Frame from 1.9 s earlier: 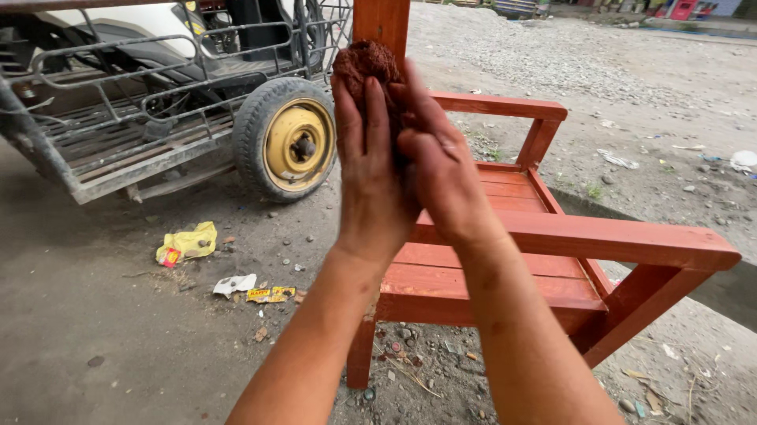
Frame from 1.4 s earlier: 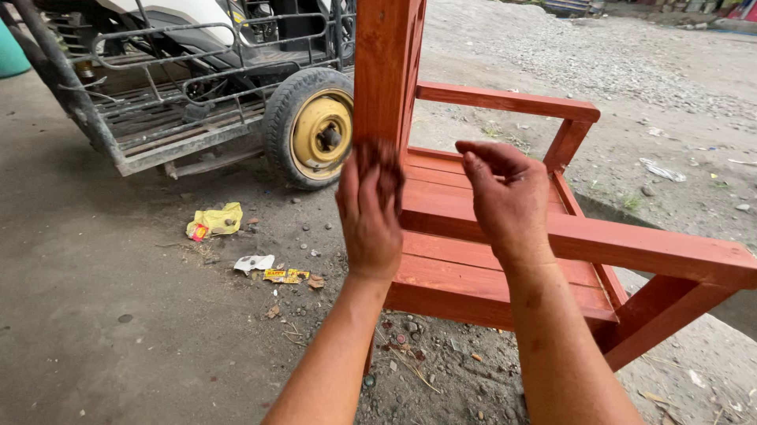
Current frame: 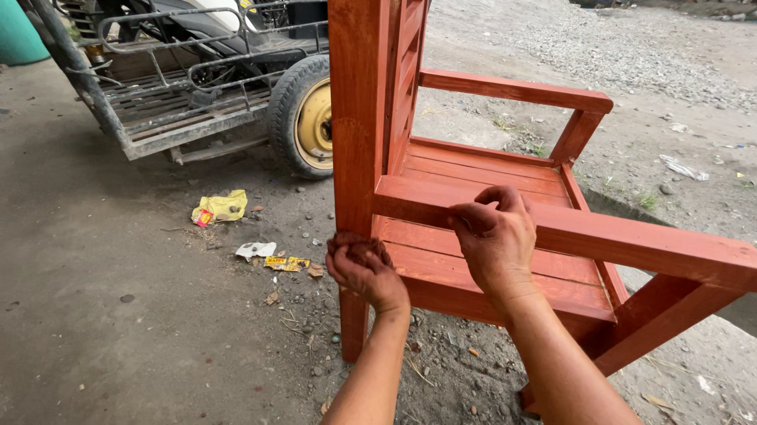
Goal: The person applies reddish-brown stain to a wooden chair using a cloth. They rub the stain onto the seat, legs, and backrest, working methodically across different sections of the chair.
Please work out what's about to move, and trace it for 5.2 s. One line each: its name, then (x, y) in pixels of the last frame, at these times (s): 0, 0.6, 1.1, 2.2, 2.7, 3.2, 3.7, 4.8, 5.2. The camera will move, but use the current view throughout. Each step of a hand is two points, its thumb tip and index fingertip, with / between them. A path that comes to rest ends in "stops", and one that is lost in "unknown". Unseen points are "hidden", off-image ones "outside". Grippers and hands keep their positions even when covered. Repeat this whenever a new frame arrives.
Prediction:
reddish-brown stained cloth: (358, 251) (360, 289) (359, 230) (360, 255) (384, 196) (407, 251) (404, 247) (393, 259) (388, 246)
left hand: (368, 251)/(345, 240) (359, 278)/(349, 271) (374, 239)/(356, 231) (363, 250)/(347, 243) (391, 215)/(375, 191) (429, 188)/(428, 190) (398, 176)/(402, 176) (376, 190)/(393, 183) (375, 188)/(388, 186)
right hand: (452, 218)/(454, 210) (445, 182)/(452, 166) (452, 171)/(463, 158) (441, 166)/(448, 158) (429, 179)/(424, 171) (429, 247)/(436, 221) (429, 231)/(402, 224) (415, 230)/(404, 220) (405, 229)/(404, 218)

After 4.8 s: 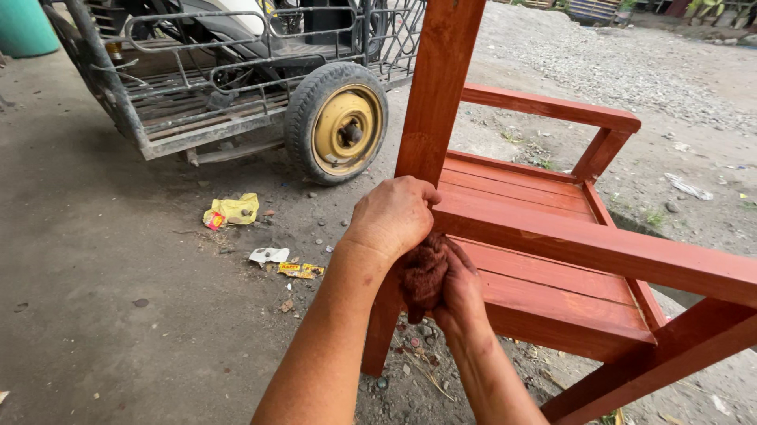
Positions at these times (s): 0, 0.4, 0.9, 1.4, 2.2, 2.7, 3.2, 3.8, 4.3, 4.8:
reddish-brown stained cloth: (423, 274) (418, 260) (416, 312) (415, 295) (426, 312) (434, 302) (446, 301) (430, 304) (427, 309) (409, 313)
left hand: (420, 206)/(435, 200) (420, 205)/(430, 202) (423, 205)/(433, 205) (421, 204)/(430, 202) (426, 202)/(437, 200) (431, 200)/(443, 198) (435, 201)/(443, 196) (439, 201)/(442, 197) (438, 200)/(445, 195) (430, 198)/(444, 194)
right hand: (447, 245)/(435, 234) (436, 243)/(434, 233) (427, 312)/(431, 293) (421, 293)/(417, 268) (421, 289)/(411, 272) (441, 273)/(444, 258) (446, 284)/(456, 285) (449, 257)/(452, 263) (440, 253)/(446, 257) (417, 281)/(417, 277)

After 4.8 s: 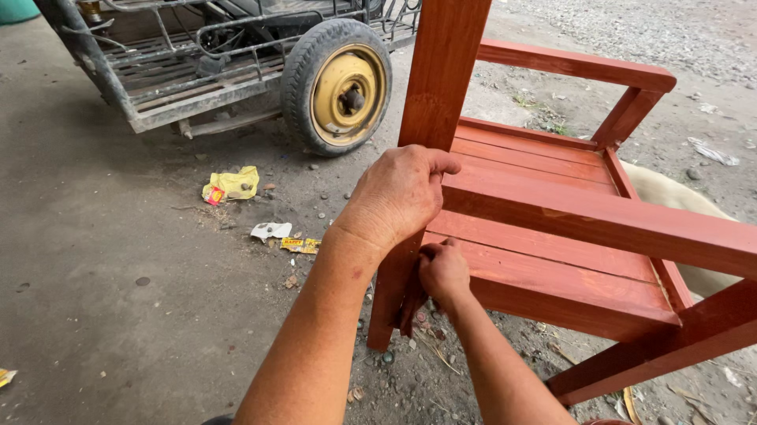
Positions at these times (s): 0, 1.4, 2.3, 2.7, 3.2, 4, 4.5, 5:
reddish-brown stained cloth: (415, 289) (398, 322) (403, 317) (410, 331) (408, 302) (578, 336) (538, 310) (480, 279)
left hand: (437, 171)/(453, 165) (433, 173)/(448, 166) (434, 179)/(462, 163) (428, 180)/(456, 162) (439, 181)/(470, 166) (483, 215)/(509, 209) (471, 273)/(494, 271) (463, 275)/(449, 266)
right hand: (423, 256)/(423, 252) (416, 276)/(417, 266) (426, 262)/(423, 258) (420, 273)/(417, 271) (431, 252)/(432, 255) (620, 289)/(622, 290) (578, 266)/(573, 270) (516, 255)/(514, 252)

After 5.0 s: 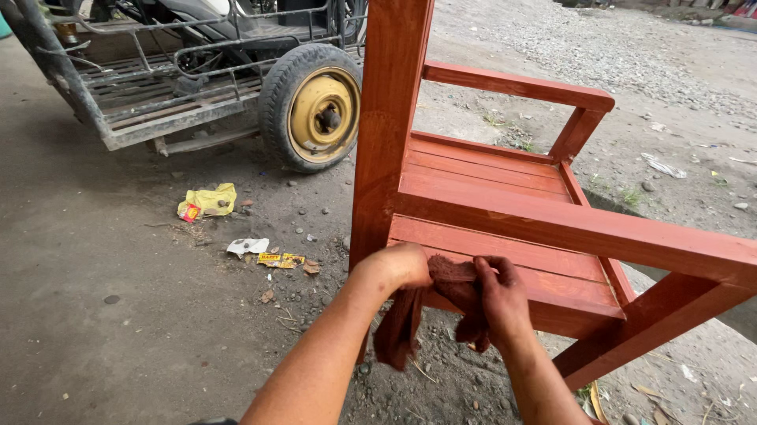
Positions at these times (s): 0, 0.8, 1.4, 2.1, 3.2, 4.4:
reddish-brown stained cloth: (447, 287) (426, 254) (434, 188) (539, 225) (614, 212) (423, 163)
left hand: (431, 283)/(419, 276) (444, 210)/(427, 210) (435, 173)/(421, 165) (424, 171)/(425, 169) (408, 141)/(417, 147) (362, 130)/(374, 128)
right hand: (478, 262)/(477, 260) (391, 284)/(456, 244) (400, 231)/(421, 199) (508, 237)/(515, 223) (635, 233)/(630, 219) (427, 144)/(433, 117)

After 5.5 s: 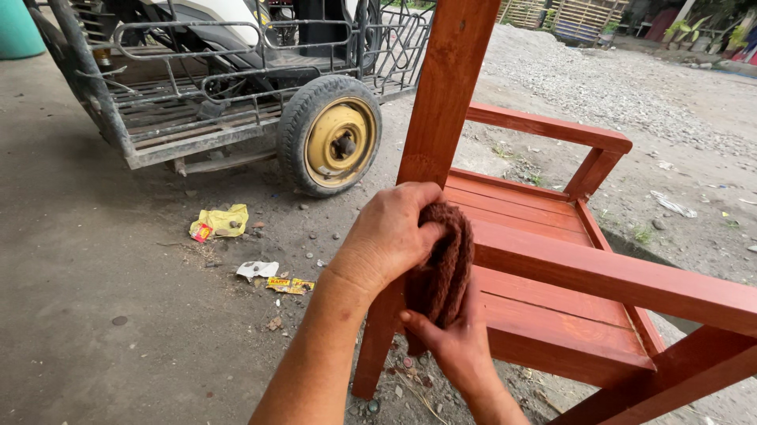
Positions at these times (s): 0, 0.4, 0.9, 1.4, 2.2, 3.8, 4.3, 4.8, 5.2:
reddish-brown stained cloth: (440, 269) (428, 288) (450, 274) (435, 133) (390, 324) (479, 12) outside outside (459, 43)
left hand: (444, 225)/(438, 206) (433, 222)/(427, 211) (447, 265)/(454, 231) (385, 160)/(381, 137) (378, 166)/(382, 145) (444, 157)/(386, 98) (427, 162)/(391, 118) (378, 150)/(352, 113) (373, 151)/(352, 112)
right hand: (414, 308)/(448, 260) (433, 315)/(436, 284) (468, 256)/(454, 230) (412, 161)/(413, 118) (380, 354)/(366, 340) (438, 56)/(439, 4) unknown

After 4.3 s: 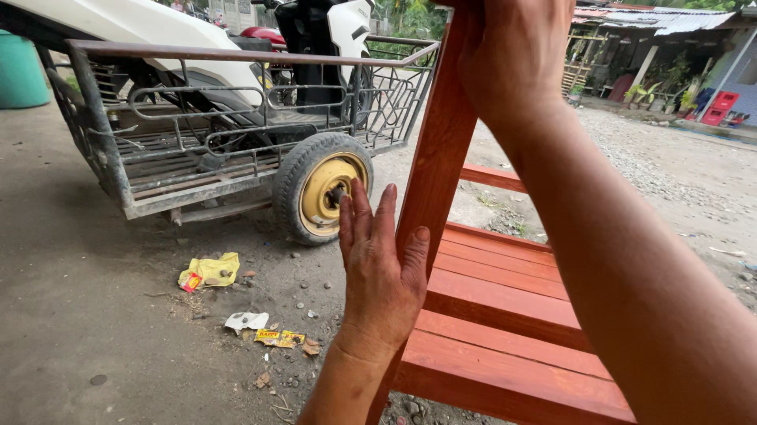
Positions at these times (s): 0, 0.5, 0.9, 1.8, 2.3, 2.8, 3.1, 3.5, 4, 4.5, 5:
reddish-brown stained cloth: (477, 70) (492, 35) (447, 122) (381, 386) (368, 398) (466, 271) (441, 274) (442, 289) (450, 274) (457, 275) (583, 302)
left hand: (423, 225)/(389, 184) (378, 213)/(354, 179) (373, 214)/(354, 179) (378, 209)/(359, 174) (381, 206)/(360, 170) (389, 213)/(370, 176) (402, 222)/(384, 184) (408, 226)/(394, 187) (409, 228)/(393, 187) (439, 240)/(441, 195) (449, 243)/(450, 194)

